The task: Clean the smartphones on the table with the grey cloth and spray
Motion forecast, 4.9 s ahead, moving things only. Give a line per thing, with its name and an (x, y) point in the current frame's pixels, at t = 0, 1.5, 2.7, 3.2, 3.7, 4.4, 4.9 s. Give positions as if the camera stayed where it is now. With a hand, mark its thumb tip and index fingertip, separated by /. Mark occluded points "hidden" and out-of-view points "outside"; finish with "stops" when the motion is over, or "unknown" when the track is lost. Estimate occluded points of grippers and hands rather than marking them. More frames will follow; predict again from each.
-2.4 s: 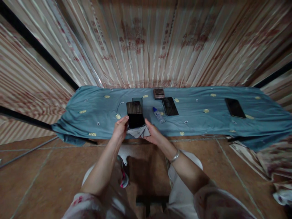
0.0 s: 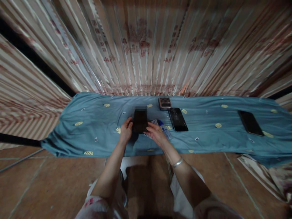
black smartphone: (140, 122) (137, 125) (137, 131) (137, 136) stops
right hand: (146, 128)/(146, 124) (146, 133)/(144, 126) (147, 139)/(142, 133) (146, 139)/(145, 132) (140, 149)/(139, 140) (140, 150)/(138, 140) (142, 149)/(140, 143)

